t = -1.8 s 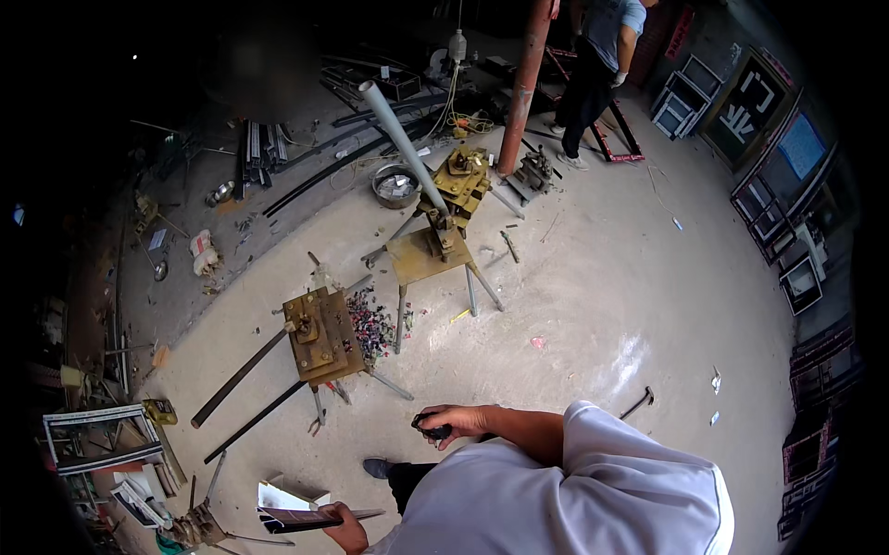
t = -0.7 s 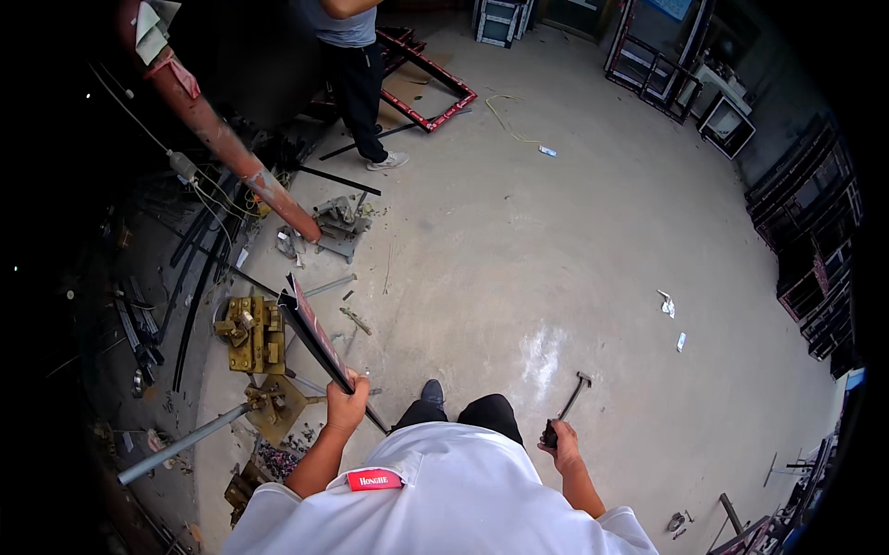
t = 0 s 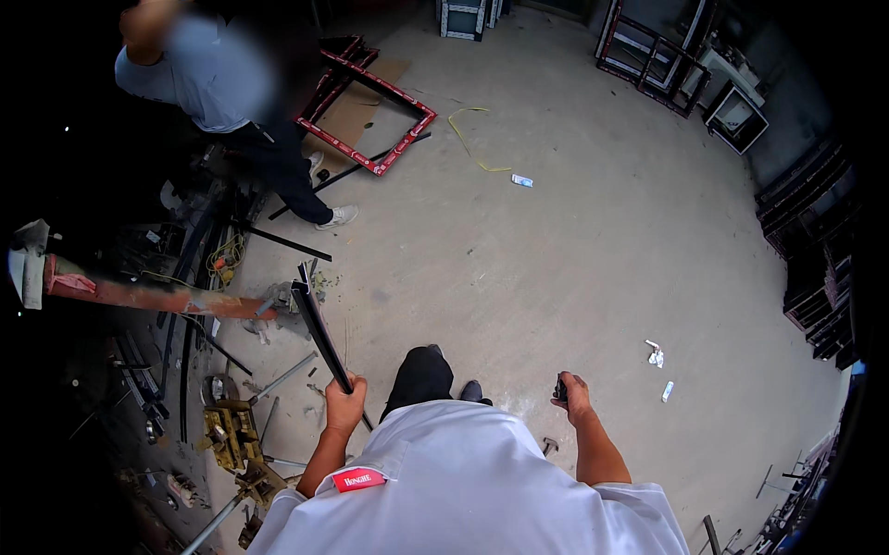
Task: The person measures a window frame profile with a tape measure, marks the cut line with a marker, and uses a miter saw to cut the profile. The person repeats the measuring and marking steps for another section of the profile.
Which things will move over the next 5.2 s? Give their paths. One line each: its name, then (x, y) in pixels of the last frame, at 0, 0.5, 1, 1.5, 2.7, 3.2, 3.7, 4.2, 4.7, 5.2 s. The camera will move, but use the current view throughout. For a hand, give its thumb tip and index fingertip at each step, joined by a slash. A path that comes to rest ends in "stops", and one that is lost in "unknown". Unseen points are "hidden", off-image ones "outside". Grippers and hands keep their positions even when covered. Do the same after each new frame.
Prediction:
black profile with red protective film: (338, 372) (370, 186) (400, 103) (407, 59) (373, 13) (329, 3) (316, 13) (284, 31) (253, 44) (233, 54)
black tape measure with green blade: (561, 388) (566, 282) (567, 146) (517, 35) outside outside outside (285, 4) (243, 35) (195, 78)
left hand: (360, 378)/(355, 391) (387, 198)/(384, 205) (413, 109)/(412, 112) (420, 63)/(420, 65) (385, 10)/(386, 11) outside/(338, 2) (322, 7)/(325, 10) (289, 25)/(293, 25) (254, 41)/(256, 40) (234, 51)/(235, 49)
right hand: (561, 376)/(559, 379) (564, 265)/(562, 275) (561, 137)/(563, 145) (512, 31)/(514, 37) outside outside outside (280, 6)/(284, 4) (239, 39)/(242, 38) (193, 81)/(195, 81)

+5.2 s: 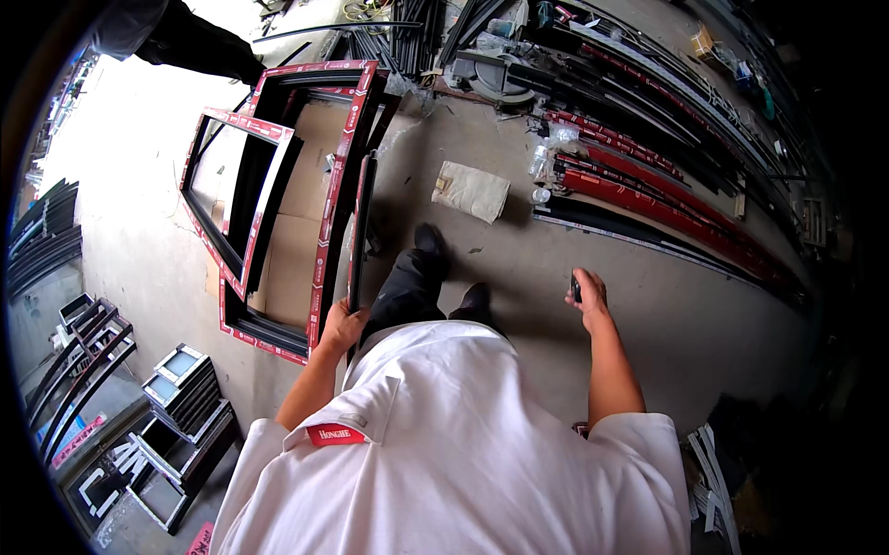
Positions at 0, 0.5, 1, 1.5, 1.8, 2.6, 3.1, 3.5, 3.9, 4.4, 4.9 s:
black profile with red protective film: (354, 284) (340, 192) (371, 146) outside outside (450, 37) (429, 76) (427, 83) (420, 77) (428, 79) (428, 79)
black tape measure with green blade: (576, 289) (564, 233) (570, 125) (605, 74) (634, 109) (524, 91) (498, 98) (490, 82) (490, 84) (498, 86) (505, 84)
long black strip: (604, 114) (604, 114) (604, 114) (604, 114) (604, 114) (604, 114) (604, 114) (604, 114) (604, 114) (604, 114) (575, 116)
left hand: (366, 309)/(366, 317) (352, 201)/(349, 206) (382, 147)/(380, 156) outside outside (482, 37)/(482, 39) (454, 75)/(453, 75) (448, 84)/(447, 81) (441, 80)/(441, 76) (487, 82)/(483, 72) (509, 86)/(503, 81)
right hand: (576, 271)/(573, 278) (564, 204)/(563, 215) (560, 106)/(563, 119) (598, 60)/(598, 69) (625, 92)/(626, 102) (518, 86)/(519, 96) (493, 96)/(499, 101) (489, 83)/(494, 80) (490, 86)/(494, 80) (499, 88)/(502, 81) (507, 87)/(508, 79)

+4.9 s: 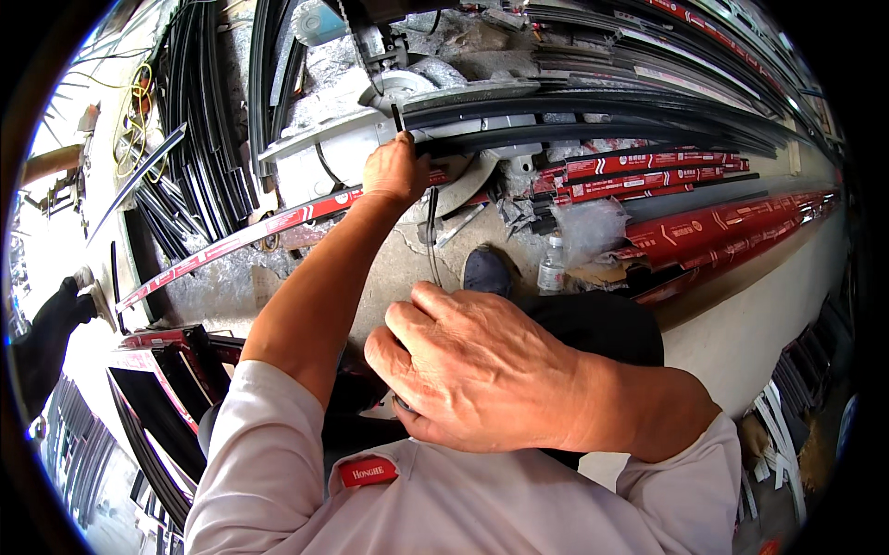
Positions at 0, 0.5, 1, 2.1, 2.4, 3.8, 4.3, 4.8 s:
black tape measure with green blade: (403, 402) (410, 389) (413, 380) (221, 487) (194, 507) (182, 444) (156, 433) (162, 434)
long black strip: (583, 132) (598, 125) (607, 123) hidden hidden hidden hidden hidden
long black strip: (583, 104) (582, 102) (605, 107) hidden hidden hidden hidden hidden
left hand: (428, 157)/(408, 147) (439, 134)/(405, 125) (466, 148)/(438, 120) (210, 492)/(222, 483) (196, 523)/(208, 514) (295, 520)/(297, 518) (330, 535)/(333, 537) (332, 539)/(334, 541)
right hand: (415, 394)/(403, 348) (414, 390)/(409, 341) (418, 383)/(412, 336) (238, 495)/(207, 465) (203, 498)/(184, 482) (186, 417)/(182, 409) (154, 368)/(151, 362) (160, 370)/(157, 363)

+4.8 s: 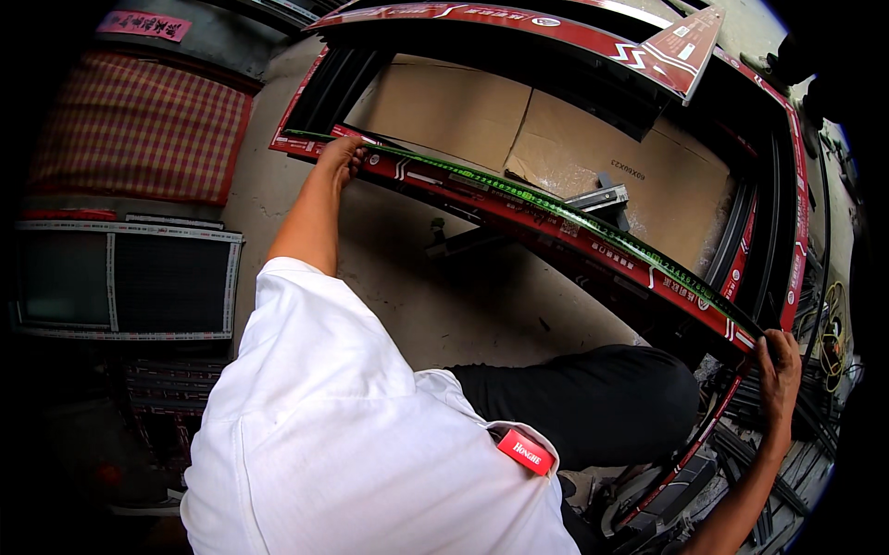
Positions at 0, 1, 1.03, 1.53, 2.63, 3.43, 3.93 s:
black tape measure with green blade: (770, 347) (764, 328) (768, 333) (774, 331) (767, 323) stops
left hand: (365, 138)/(361, 144) (348, 133)/(346, 137) (347, 133)/(346, 136) (336, 131)/(332, 135) stops
right hand: (766, 342)/(770, 338) (765, 334)/(767, 330) (768, 336)/(770, 333) (781, 337)/(783, 341) stops

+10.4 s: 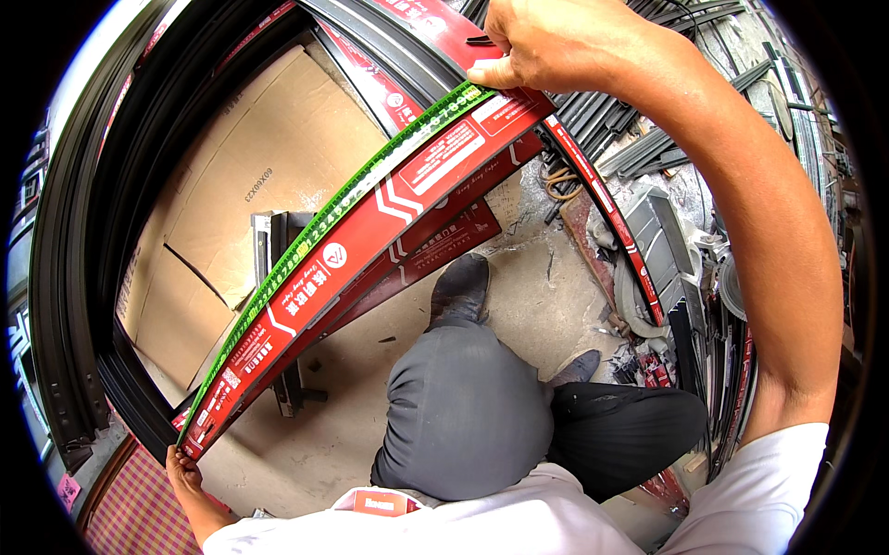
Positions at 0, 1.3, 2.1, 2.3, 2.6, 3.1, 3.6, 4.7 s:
right hand: (488, 74)/(527, 53) (488, 78)/(523, 51) (486, 79)/(517, 50) (485, 79)/(520, 52) (486, 79)/(518, 53) (485, 80)/(519, 53) (483, 79)/(539, 62) (483, 78)/(549, 68)

